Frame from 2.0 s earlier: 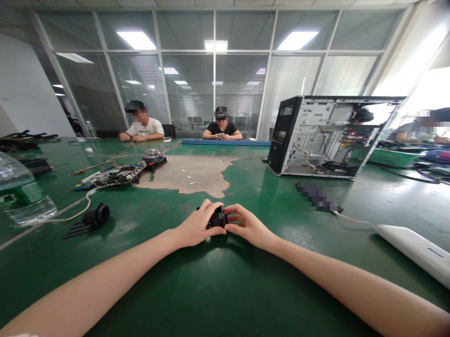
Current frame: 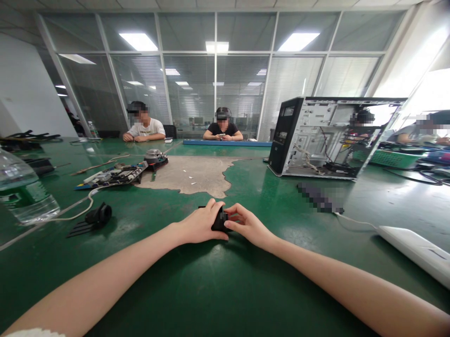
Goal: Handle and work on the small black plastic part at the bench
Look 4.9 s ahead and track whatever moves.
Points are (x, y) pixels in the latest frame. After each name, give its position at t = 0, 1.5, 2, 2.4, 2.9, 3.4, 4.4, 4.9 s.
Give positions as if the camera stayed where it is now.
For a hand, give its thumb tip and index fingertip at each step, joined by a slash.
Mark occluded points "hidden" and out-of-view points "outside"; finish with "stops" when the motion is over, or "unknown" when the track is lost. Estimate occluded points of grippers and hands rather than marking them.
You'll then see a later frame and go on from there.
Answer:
right hand: (225, 223)/(226, 216) (225, 228)/(227, 216) (225, 230)/(227, 216) (225, 224)/(226, 214) (225, 227)/(227, 215) (225, 226)/(226, 214) (225, 230)/(230, 219) (225, 233)/(229, 217)

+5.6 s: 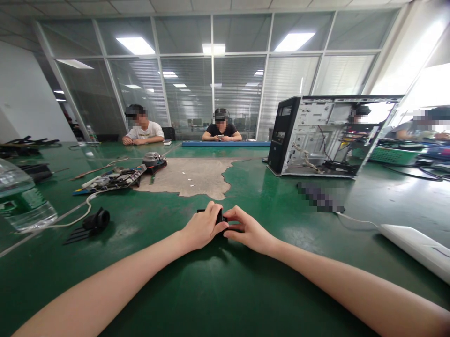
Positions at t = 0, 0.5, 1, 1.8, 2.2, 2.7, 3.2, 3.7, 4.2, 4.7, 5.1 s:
left hand: (228, 222)/(223, 213) (228, 210)/(223, 213) (227, 210)/(222, 213) (225, 208)/(222, 215) stops
right hand: (225, 235)/(225, 220) (224, 230)/(226, 217) (223, 226)/(225, 217) (223, 227)/(225, 218) (223, 228)/(226, 216) (223, 228)/(226, 218) (223, 228)/(225, 217) (223, 226)/(224, 216) (223, 225)/(223, 215) stops

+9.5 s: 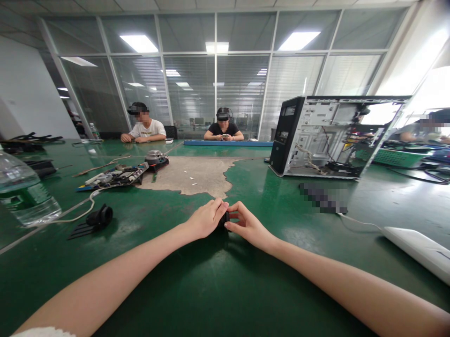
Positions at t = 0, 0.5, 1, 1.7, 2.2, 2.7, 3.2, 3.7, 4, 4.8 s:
left hand: (226, 204)/(223, 213) (226, 204)/(223, 213) (226, 204)/(224, 213) (226, 204)/(223, 213) (227, 204)/(224, 213) (226, 204)/(223, 213) (226, 204)/(224, 213) (226, 203)/(224, 214) (227, 208)/(225, 206) (226, 233)/(227, 206)

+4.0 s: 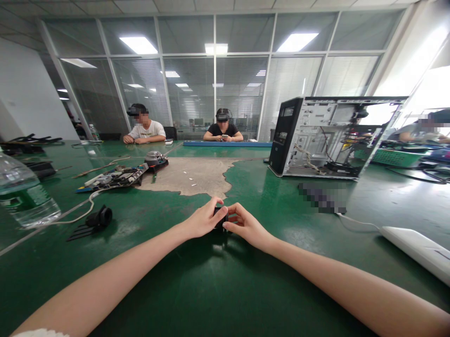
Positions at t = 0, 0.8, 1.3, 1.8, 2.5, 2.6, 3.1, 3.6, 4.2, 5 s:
left hand: (225, 208)/(224, 206) (225, 233)/(226, 206) (226, 229)/(226, 205) (226, 228)/(226, 205) (227, 228)/(226, 205) (227, 228)/(226, 205) (227, 225)/(226, 207) (226, 225)/(225, 206) (227, 226)/(226, 207) (229, 236)/(227, 208)

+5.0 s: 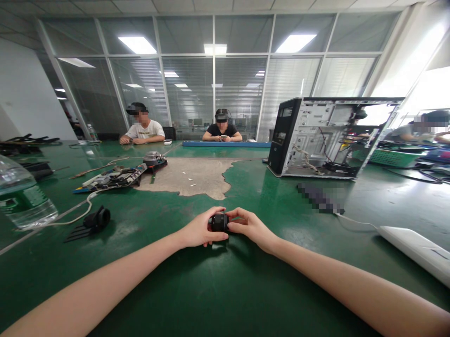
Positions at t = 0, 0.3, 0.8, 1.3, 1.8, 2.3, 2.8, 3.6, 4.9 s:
left hand: (228, 237)/(225, 209) (228, 233)/(225, 208) (227, 233)/(226, 207) (226, 234)/(227, 209) (224, 234)/(228, 209) (223, 233)/(229, 209) (224, 234)/(228, 209) (224, 234)/(223, 206) (224, 231)/(235, 210)

